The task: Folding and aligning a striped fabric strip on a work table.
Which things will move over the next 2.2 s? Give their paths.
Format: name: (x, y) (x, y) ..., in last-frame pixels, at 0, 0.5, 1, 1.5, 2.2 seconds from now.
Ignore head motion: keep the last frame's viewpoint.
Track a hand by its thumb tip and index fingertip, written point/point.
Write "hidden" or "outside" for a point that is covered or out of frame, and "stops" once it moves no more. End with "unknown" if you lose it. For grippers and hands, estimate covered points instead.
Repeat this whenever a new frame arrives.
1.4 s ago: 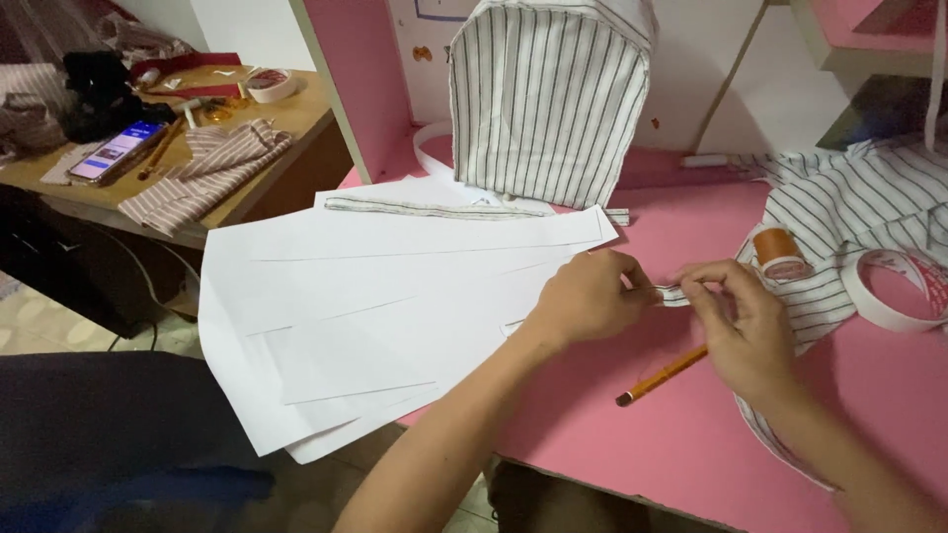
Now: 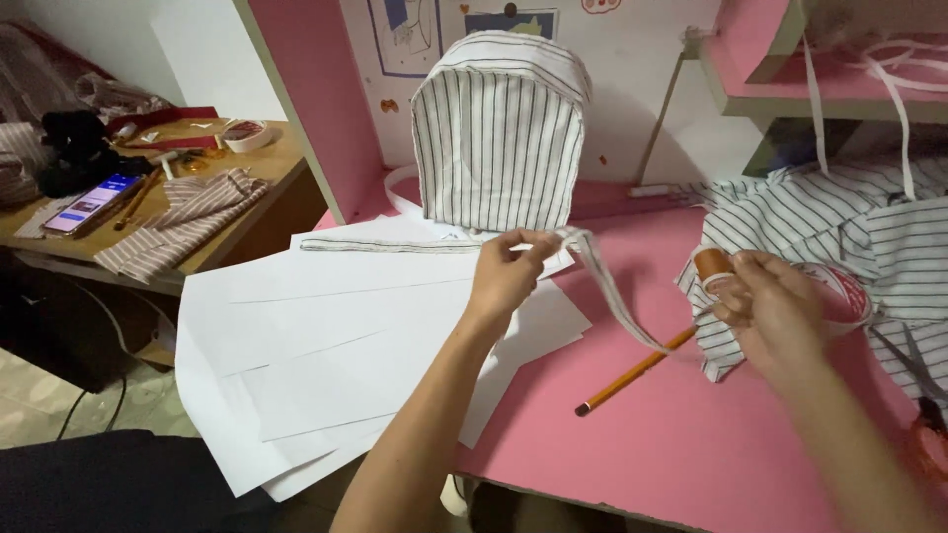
narrow striped fabric strip: (619, 308) (647, 266) (657, 264) (667, 272) (684, 298)
left hand: (554, 240)/(558, 248) (616, 281)/(624, 262) (622, 295)/(639, 272) (626, 308)/(650, 275) (591, 245)/(599, 261)
right hand: (733, 261)/(738, 263) (657, 292)/(679, 280) (671, 285)/(673, 286) (663, 286)/(662, 296) (700, 272)/(709, 291)

